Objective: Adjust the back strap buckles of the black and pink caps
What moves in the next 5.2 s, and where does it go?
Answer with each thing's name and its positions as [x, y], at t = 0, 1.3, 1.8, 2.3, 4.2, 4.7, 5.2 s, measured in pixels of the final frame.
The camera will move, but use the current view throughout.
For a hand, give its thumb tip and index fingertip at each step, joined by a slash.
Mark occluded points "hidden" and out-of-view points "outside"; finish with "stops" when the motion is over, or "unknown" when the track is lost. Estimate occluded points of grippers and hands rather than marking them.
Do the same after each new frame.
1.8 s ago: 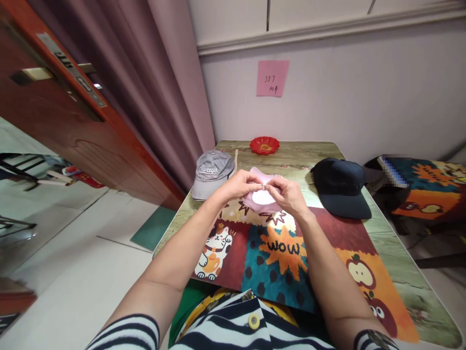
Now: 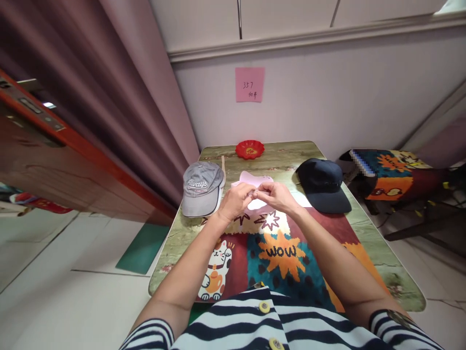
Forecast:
pink baseball cap: [253, 190] [255, 191] [245, 208] [239, 194] [329, 174] [327, 181] [325, 183]
left hand: [254, 196]/[257, 194] [218, 176]/[224, 171] [196, 174]/[232, 163] unknown
right hand: [254, 194]/[258, 197] [280, 180]/[275, 175] [260, 186]/[253, 185] [266, 221]/[264, 213] [352, 187]/[353, 193] [349, 199]/[351, 202] unknown

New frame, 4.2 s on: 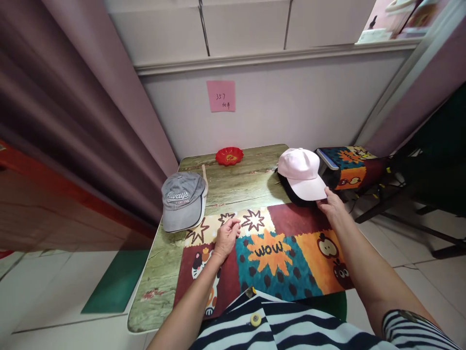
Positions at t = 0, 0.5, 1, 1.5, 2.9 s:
pink baseball cap: [301, 172] [301, 178] [299, 180] [296, 184] [296, 184]
left hand: [239, 224]/[241, 224] [239, 225]/[241, 224] [240, 229]/[242, 227] [240, 230]/[243, 229] [176, 184]/[175, 184]
right hand: [321, 181]/[323, 186] [321, 192]/[323, 195] unknown

